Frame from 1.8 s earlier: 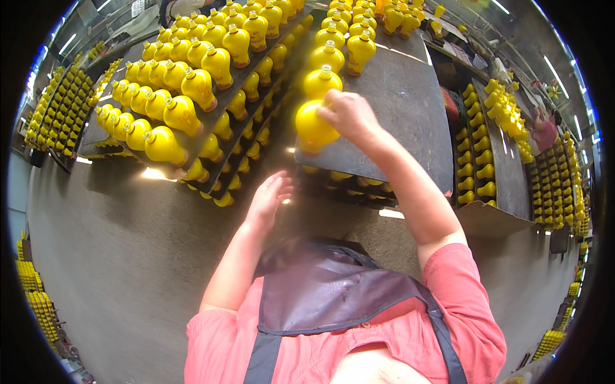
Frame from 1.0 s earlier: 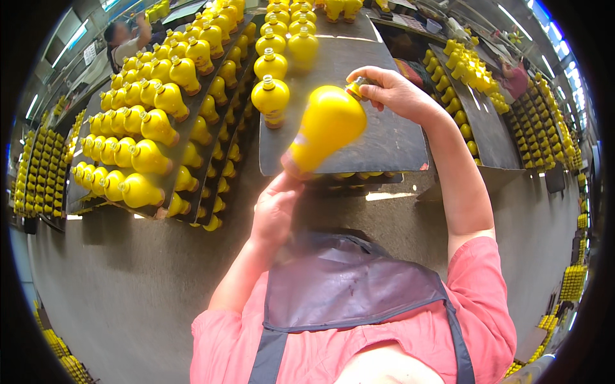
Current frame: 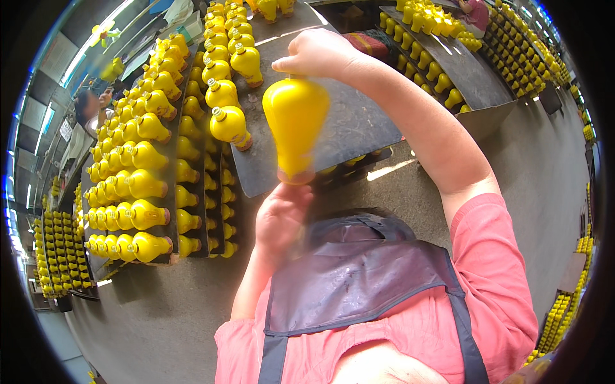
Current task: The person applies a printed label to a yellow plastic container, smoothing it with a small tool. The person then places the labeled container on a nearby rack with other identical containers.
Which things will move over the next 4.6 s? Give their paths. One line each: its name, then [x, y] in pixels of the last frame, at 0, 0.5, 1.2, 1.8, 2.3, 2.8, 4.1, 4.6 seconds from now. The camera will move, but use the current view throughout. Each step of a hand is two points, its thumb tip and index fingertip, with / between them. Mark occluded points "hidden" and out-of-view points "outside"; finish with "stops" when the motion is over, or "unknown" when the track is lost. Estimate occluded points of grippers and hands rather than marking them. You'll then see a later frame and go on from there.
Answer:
yellow vase-shaped bottle: [296, 123] [293, 133] [289, 149] [302, 146] [305, 146] [307, 140] [308, 145] [315, 148]
left hand: [287, 204]/[296, 176] [288, 214]/[296, 184] [292, 232]/[301, 199] [299, 232]/[301, 193] [301, 235]/[300, 192] [301, 232]/[299, 192] [301, 238]/[303, 199] [305, 238]/[307, 198]
right hand: [276, 67]/[299, 66] [271, 78]/[289, 78] [269, 96]/[273, 95] [311, 101]/[295, 91] [323, 100]/[301, 86] [326, 95]/[301, 79] [319, 96]/[294, 84] [324, 98]/[310, 90]

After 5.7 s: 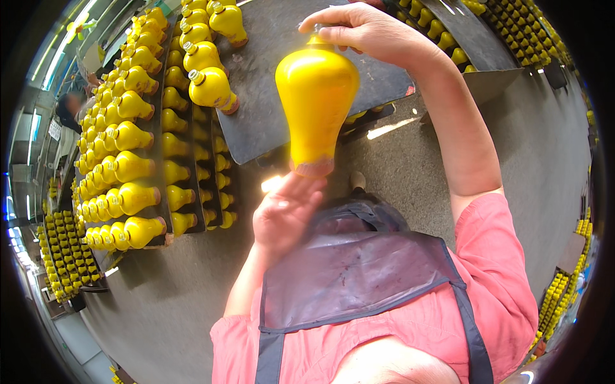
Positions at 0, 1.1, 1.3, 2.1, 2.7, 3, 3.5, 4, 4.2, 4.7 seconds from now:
yellow vase-shaped bottle: [316, 101] [281, 122] [270, 125] [228, 132] [213, 136] [218, 131] [227, 128] stops
left hand: [285, 203]/[303, 164] [271, 209]/[286, 174] [266, 202]/[278, 169] [256, 241]/[258, 234] [252, 239]/[255, 233] [256, 212]/[260, 206] [318, 162]/[321, 152] [336, 89]/[318, 68] [333, 103]/[315, 79] [343, 113]/[320, 93]
right hand: [315, 34]/[301, 31] [262, 70]/[253, 62] [256, 87]/[248, 77] [225, 120]/[216, 114] [215, 122]/[213, 119] [232, 129]/[224, 108] [415, 242]/[419, 241] [429, 264]/[427, 264] [436, 255]/[434, 254] [477, 207]/[476, 207]

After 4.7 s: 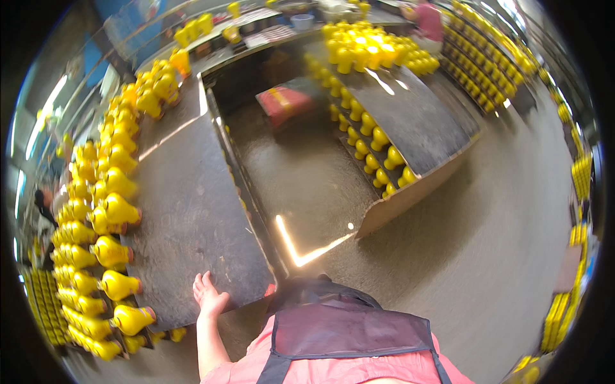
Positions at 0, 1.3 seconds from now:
left hand: [225, 294]/[206, 272] [238, 286]/[205, 275]
right hand: [411, 331]/[413, 328] [372, 171]/[371, 168]

